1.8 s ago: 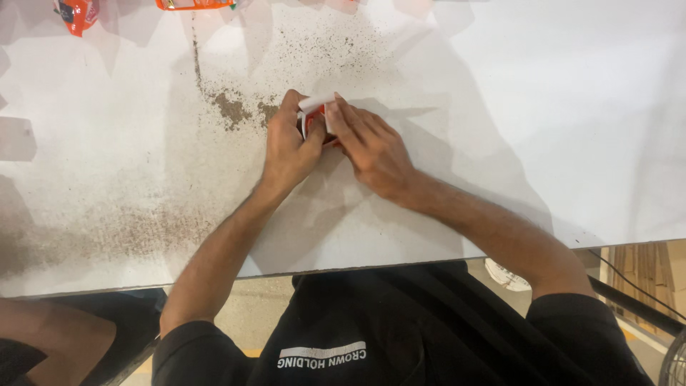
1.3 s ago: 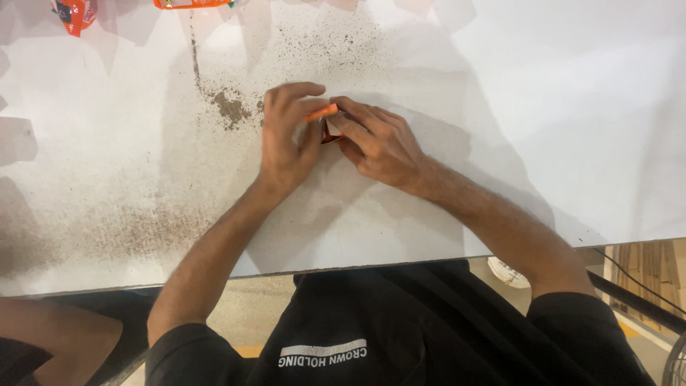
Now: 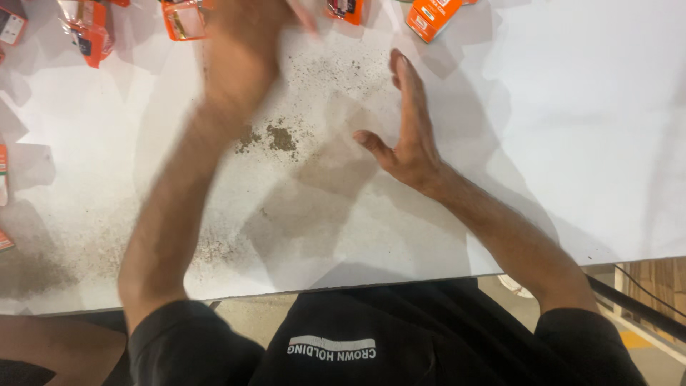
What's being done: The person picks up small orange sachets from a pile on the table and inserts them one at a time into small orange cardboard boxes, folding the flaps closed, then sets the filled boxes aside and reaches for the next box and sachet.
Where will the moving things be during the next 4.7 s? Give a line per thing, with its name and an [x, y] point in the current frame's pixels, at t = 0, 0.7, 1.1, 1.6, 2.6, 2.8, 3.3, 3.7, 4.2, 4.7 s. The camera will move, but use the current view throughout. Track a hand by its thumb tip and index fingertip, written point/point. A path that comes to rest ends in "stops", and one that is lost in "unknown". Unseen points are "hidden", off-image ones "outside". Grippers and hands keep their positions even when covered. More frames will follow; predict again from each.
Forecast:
small orange cardboard box: [300, 15] [358, 124] [352, 136] [334, 128] [341, 140] [346, 134] [342, 132] [408, 42] stops
small orange cardboard box: hidden hidden hidden hidden hidden hidden hidden hidden [327, 132] [350, 135]
orange plastic sachet: hidden [300, 56] [339, 147] [333, 129] hidden hidden hidden hidden hidden hidden
left hand: [276, 43]/[284, 18] [294, 65]/[294, 46] [324, 142]/[327, 139] [332, 129]/[304, 97] [343, 157]/[342, 135] [342, 151]/[338, 139] [333, 158]/[337, 125] unknown
right hand: [361, 135]/[399, 70] [360, 149]/[362, 107] [352, 157]/[351, 115] [351, 158]/[350, 113] [358, 152]/[359, 132] [357, 151]/[359, 130] [354, 137]/[352, 97] [350, 133]/[365, 85] [345, 153]/[340, 106] [345, 157]/[348, 117]

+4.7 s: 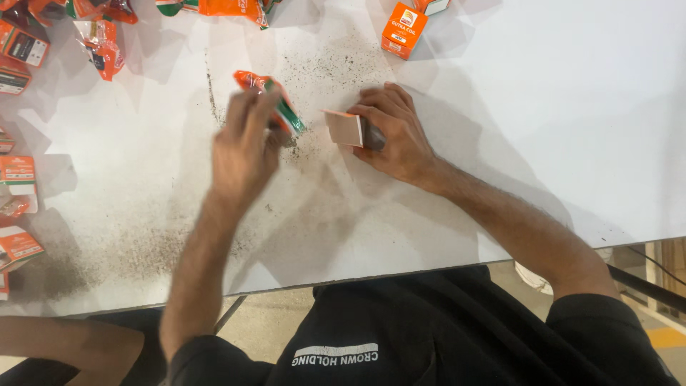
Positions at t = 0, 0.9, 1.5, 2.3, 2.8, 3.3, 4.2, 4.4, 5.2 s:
small orange cardboard box: hidden hidden hidden hidden hidden outside [355, 121] [343, 124] [338, 120]
orange plastic sachet: [270, 102] [340, 128] hidden hidden hidden hidden hidden hidden hidden
orange plastic sachet: hidden hidden hidden hidden hidden hidden [339, 134] [336, 149] [339, 122]
left hand: [283, 129]/[274, 104] [339, 124]/[329, 109] [327, 122]/[335, 117] [354, 156]/[340, 144] outside [301, 26]/outside [337, 159]/[332, 160] [347, 163]/[341, 164] [337, 119]/[333, 116]

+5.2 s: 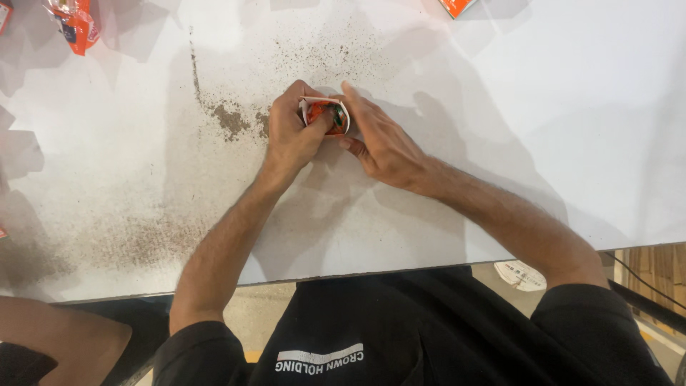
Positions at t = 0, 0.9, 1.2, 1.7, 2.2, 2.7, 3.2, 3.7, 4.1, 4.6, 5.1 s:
small orange cardboard box: [326, 116] [334, 125] [339, 120] outside outside stops
small orange cardboard box: hidden hidden hidden hidden outside [340, 99] [340, 115] [341, 110] [326, 105] [328, 103] [339, 111]
orange plastic sachet: hidden hidden hidden hidden hidden hidden [303, 144] [333, 116] [330, 105] hidden hidden
left hand: [325, 113]/[322, 110] [334, 140]/[331, 115] [335, 129]/[327, 126] [192, 33]/outside [290, 29]/outside outside [321, 149]/[293, 156] [334, 126]/[337, 105] [334, 107]/[323, 98] [321, 96]/[324, 96] [350, 135]/[343, 103]
right hand: [341, 143]/[346, 84] [344, 137]/[344, 103] [341, 139]/[337, 90] [355, 93]/[379, 36] [348, 106]/[369, 31] [338, 124]/[336, 73] [337, 142]/[336, 97] [339, 141]/[339, 95] [339, 135]/[342, 82] [342, 129]/[331, 99] [352, 121]/[356, 100]

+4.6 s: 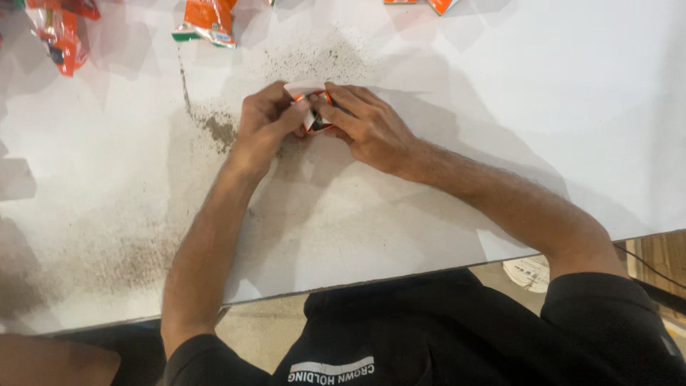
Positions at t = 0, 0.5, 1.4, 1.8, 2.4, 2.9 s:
small orange cardboard box: [313, 109] [325, 116] outside stops
small orange cardboard box: hidden hidden hidden [72, 3] [332, 84] [335, 90]
orange plastic sachet: [207, 20] [207, 20] [207, 20] [207, 20] [242, 25] [334, 98]
left hand: [303, 100]/[307, 100] [336, 138]/[325, 105] unknown
right hand: [328, 134]/[315, 104] [338, 125]/[339, 102] [325, 98]/[339, 41] [315, 113]/[327, 34] [336, 110]/[342, 51] [349, 117]/[339, 67]

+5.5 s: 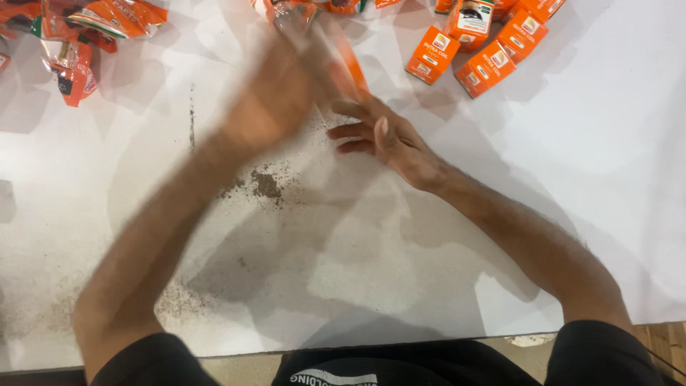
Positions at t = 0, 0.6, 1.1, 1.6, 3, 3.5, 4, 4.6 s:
small orange cardboard box: hidden [346, 160] [350, 158] [341, 165] [338, 166] [374, 95] [393, 32] [393, 32]
small orange cardboard box: hidden hidden hidden hidden hidden hidden [355, 2] [356, 143]
orange plastic sachet: hidden [295, 79] [343, 169] [336, 164] hidden hidden hidden hidden
right hand: [374, 133]/[350, 107] [343, 187]/[347, 139] [348, 185]/[346, 142] [343, 189]/[345, 143] [348, 184]/[360, 159] [356, 128]/[358, 92] [371, 131]/[390, 66] [353, 172]/[357, 125]

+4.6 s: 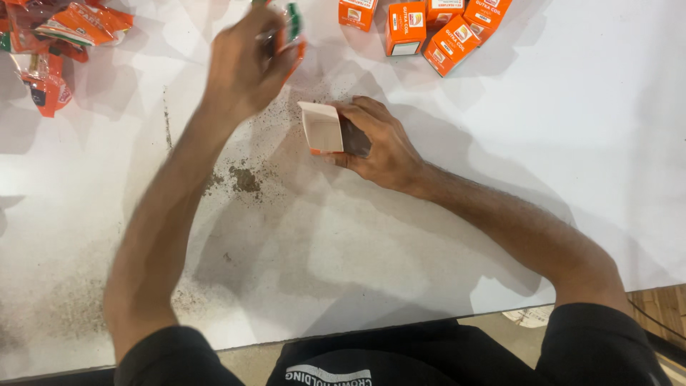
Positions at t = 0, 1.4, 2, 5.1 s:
small orange cardboard box: [332, 130] [302, 146] [311, 154] hidden
orange plastic sachet: [283, 34] [298, 150] hidden hidden
left hand: [293, 57]/[280, 38] [288, 146]/[295, 141] [317, 171]/[310, 154] outside
right hand: [332, 159]/[331, 112] [317, 172]/[302, 140] [326, 168]/[328, 136] [249, 125]/[205, 69]

